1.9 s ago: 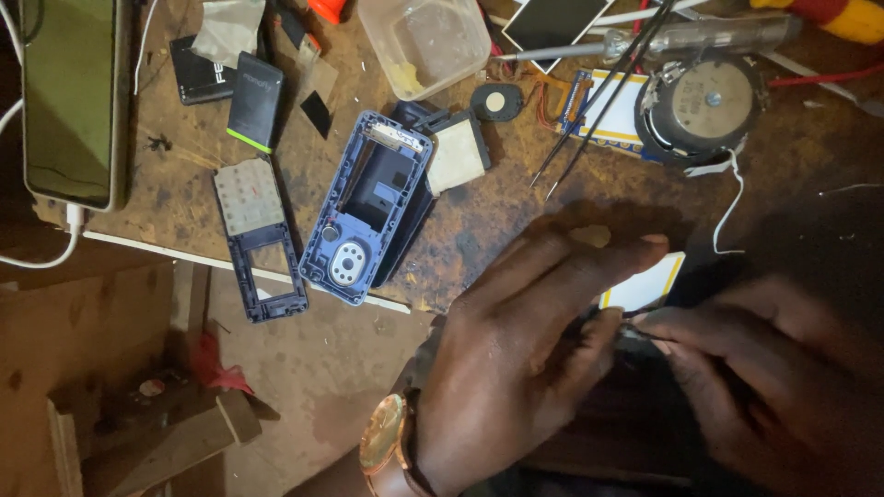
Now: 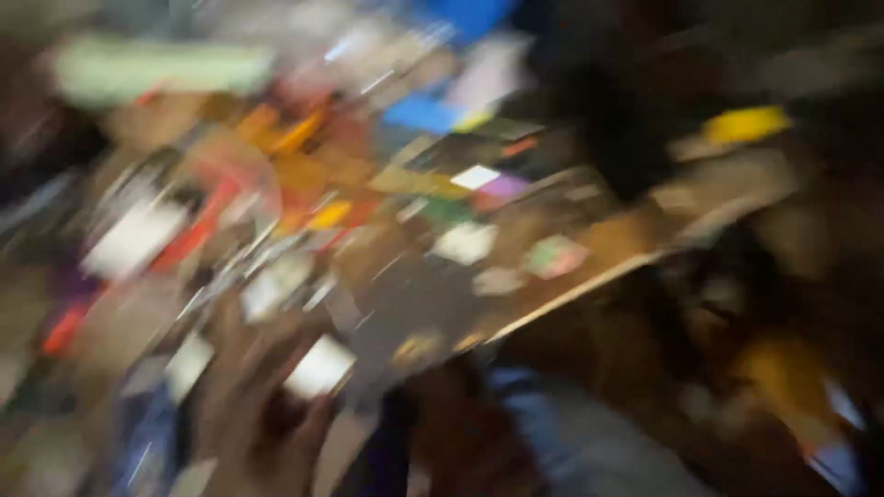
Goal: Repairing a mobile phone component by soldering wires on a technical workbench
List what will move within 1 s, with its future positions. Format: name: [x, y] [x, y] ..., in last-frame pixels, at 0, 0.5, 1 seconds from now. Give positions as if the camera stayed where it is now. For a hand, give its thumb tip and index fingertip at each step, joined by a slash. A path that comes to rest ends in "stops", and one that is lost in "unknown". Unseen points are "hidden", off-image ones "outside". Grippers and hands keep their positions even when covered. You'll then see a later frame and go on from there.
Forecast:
left hand: [358, 371]/[351, 326] [319, 398]/[301, 359] [318, 402]/[299, 362]

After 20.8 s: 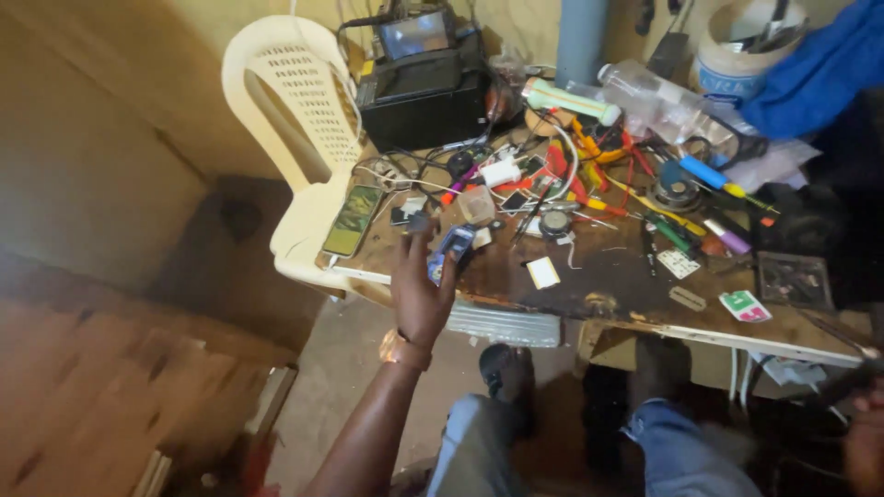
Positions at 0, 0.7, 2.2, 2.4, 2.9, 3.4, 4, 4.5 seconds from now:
phone circuit board with white display and wires: hidden hidden [527, 229] [547, 241] [608, 278] [616, 278] [576, 279] [574, 277]
black-handled soldering iron: hidden [856, 364] [855, 368] [852, 368] [859, 371] [851, 371] [839, 379] [842, 398]
left hand: [447, 254]/[434, 220] [545, 243]/[563, 206] [539, 245]/[534, 222] [534, 240]/[540, 230] [590, 291]/[585, 257] [615, 297]/[626, 258] [603, 286]/[578, 248] [575, 286]/[593, 264]

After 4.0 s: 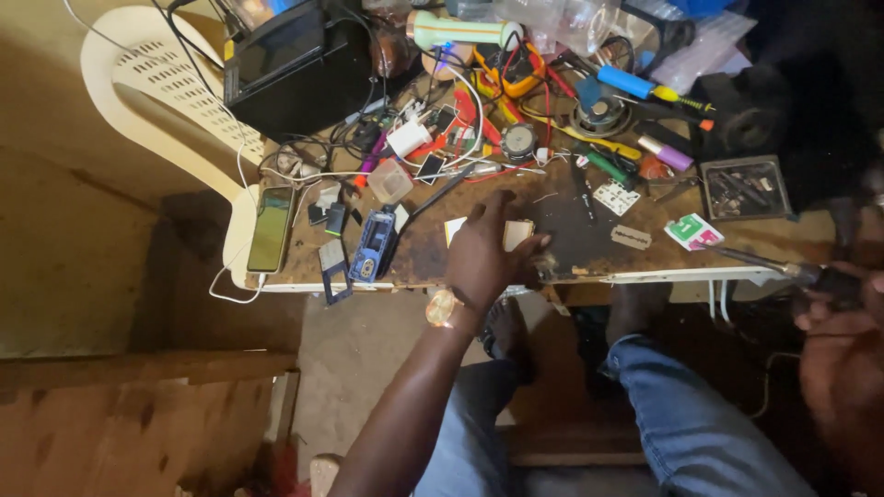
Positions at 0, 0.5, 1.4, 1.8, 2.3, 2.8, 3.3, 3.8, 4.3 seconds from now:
phone circuit board with white display and wires: [518, 236] [512, 237] [487, 241] [482, 241] [482, 242] [477, 240] [481, 245] stops
black-handled soldering iron: [825, 279] [833, 291] [643, 227] [650, 233] [643, 237] [638, 260] [585, 259] stops
left hand: [548, 237]/[514, 200] [514, 249]/[531, 217] [500, 258]/[471, 229] [490, 256]/[465, 239] [491, 258]/[465, 244] [496, 260]/[460, 228] [489, 258]/[471, 234] stops
right hand: [881, 285]/[866, 286] [863, 308]/[864, 292] [660, 222]/[657, 220] [672, 237]/[659, 224] [663, 240]/[657, 225] [654, 278]/[658, 255] [597, 270]/[593, 261] stops

